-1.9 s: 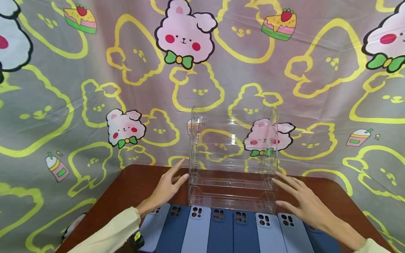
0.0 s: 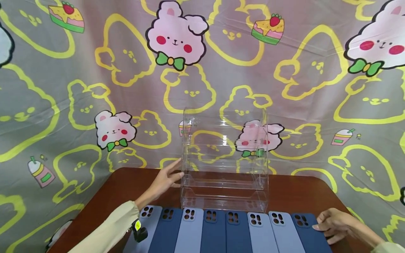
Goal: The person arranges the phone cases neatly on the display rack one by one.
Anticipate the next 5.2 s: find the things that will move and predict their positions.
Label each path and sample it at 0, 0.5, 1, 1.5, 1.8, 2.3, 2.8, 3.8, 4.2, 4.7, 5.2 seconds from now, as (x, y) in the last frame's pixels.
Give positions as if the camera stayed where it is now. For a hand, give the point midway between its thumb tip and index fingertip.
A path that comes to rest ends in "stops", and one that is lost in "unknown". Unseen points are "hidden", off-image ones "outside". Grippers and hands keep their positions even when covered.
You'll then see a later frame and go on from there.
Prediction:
dark blue phone case: hidden hidden hidden (286, 160) (266, 147) (240, 131) (221, 116) (198, 124) (195, 124) stops
left hand: (182, 166) (181, 165) (181, 165) (182, 163) (183, 163) (183, 163) (182, 163) (182, 157) stops

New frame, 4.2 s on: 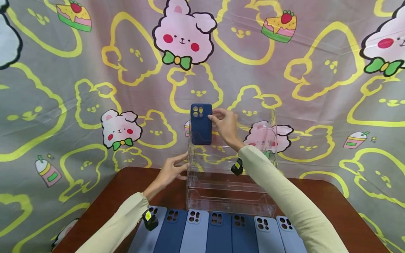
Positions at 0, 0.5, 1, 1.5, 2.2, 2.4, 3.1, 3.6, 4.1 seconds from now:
right hand: (209, 114) (214, 121) (226, 126) (251, 140) unknown

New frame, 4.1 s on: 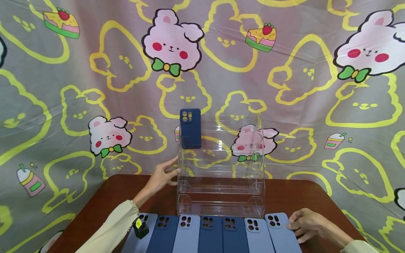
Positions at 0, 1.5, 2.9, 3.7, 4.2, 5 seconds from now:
light blue phone case: (283, 235) (286, 156) (244, 120) (240, 129) stops
right hand: (288, 227) (298, 146) (254, 112) (250, 120) (251, 123) (260, 131)

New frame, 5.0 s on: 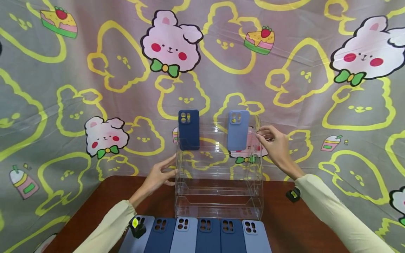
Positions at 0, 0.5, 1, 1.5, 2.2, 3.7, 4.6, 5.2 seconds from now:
light blue phone case: (256, 238) (256, 238) (256, 238) (258, 240) (258, 240) (264, 216) (240, 159) (224, 145)
right hand: (259, 133) (268, 172) (267, 221) (262, 230) (261, 230) (268, 192) (251, 142) (234, 131)

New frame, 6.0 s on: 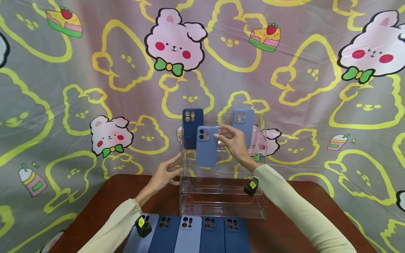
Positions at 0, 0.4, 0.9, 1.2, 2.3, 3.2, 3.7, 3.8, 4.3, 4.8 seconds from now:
light blue phone case: (207, 146) (201, 148) (196, 149) stops
dark blue phone case: (237, 236) (237, 236) (237, 236) (237, 236) (237, 236) (240, 241) (245, 243) (245, 243) (247, 245) (250, 237)
right hand: (215, 131) (210, 134) (204, 135) (204, 137) (233, 177) (238, 234) (245, 234) (245, 232) (249, 234) (249, 212)

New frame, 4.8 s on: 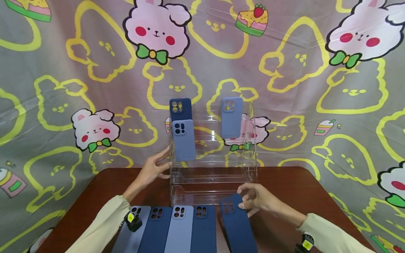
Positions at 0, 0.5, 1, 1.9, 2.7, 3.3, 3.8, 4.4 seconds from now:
dark blue phone case: (238, 225) (239, 170) (239, 136) (236, 139) stops
right hand: (238, 200) (244, 151) (249, 119) (245, 123) (245, 125) (248, 127) (241, 156) (218, 193)

